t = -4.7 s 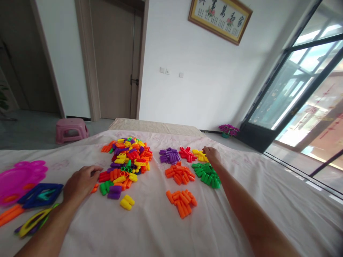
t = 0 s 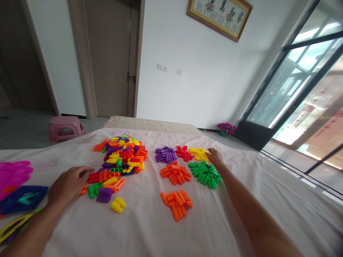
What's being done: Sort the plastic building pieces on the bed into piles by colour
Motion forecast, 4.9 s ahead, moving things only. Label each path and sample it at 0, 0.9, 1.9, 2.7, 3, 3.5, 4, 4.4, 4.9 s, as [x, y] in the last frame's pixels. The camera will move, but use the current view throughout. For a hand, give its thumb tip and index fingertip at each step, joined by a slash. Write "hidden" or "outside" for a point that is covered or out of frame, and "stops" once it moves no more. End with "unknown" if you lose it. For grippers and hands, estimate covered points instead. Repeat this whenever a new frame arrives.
yellow H-shaped building piece: [118, 205] [123, 203] [204, 151] hidden hidden hidden hidden hidden hidden
yellow building piece: hidden hidden hidden hidden [142, 156] [182, 156] [209, 155] hidden hidden
right hand: [207, 153]/[208, 150] [117, 215]/[120, 200] [205, 151]/[205, 148] [134, 168]/[132, 162] [145, 157]/[144, 154] unknown

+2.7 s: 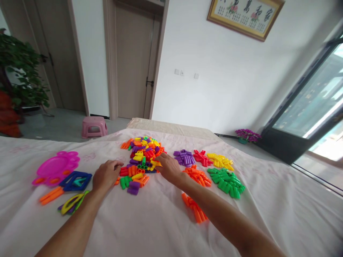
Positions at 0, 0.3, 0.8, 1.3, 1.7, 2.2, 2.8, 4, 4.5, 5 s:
yellow building piece: hidden [164, 157] [202, 161] [230, 163] hidden hidden hidden hidden hidden hidden
red building piece: hidden hidden hidden hidden hidden [158, 159] [206, 153] hidden hidden hidden
orange building piece: hidden hidden hidden hidden hidden hidden hidden [160, 159] [161, 161] [190, 170]
right hand: [157, 168]/[155, 162] [167, 158]/[166, 156] unknown

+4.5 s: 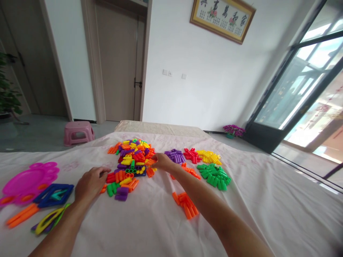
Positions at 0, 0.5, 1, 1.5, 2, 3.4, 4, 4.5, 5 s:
orange building piece: [151, 162] [179, 168] hidden hidden hidden hidden hidden hidden hidden
orange building piece: [151, 172] [151, 172] [151, 172] [151, 172] [152, 172] [175, 175] hidden hidden hidden
yellow building piece: hidden [150, 165] [150, 165] [150, 165] [150, 165] [150, 165] [150, 165] [148, 163] [183, 155]
right hand: [152, 166]/[151, 160] [181, 173]/[177, 166] [178, 176]/[178, 177] [162, 171]/[160, 169] [151, 176]/[150, 170] [176, 178]/[174, 176] [182, 196]/[180, 192] [149, 169]/[153, 165] [182, 159]/[180, 155]

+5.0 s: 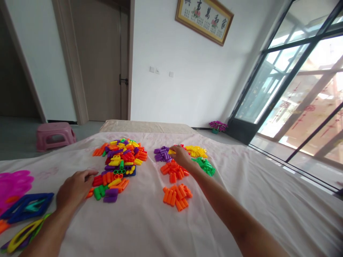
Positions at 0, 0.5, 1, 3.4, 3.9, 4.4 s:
yellow building piece: [172, 151] [198, 148] hidden hidden hidden hidden
yellow building piece: hidden hidden hidden [183, 146] [199, 149] hidden
right hand: [171, 155]/[170, 152] [200, 149]/[200, 146] [172, 151]/[168, 149] [185, 149]/[185, 147] [201, 148]/[202, 148] [145, 176]/[143, 171]

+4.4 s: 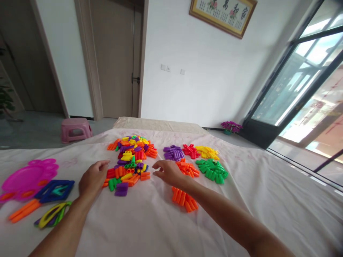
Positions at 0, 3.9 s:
left hand: [106, 165]/[108, 163] [104, 173]/[102, 168]
right hand: [155, 174]/[153, 169] [149, 215]/[145, 216]

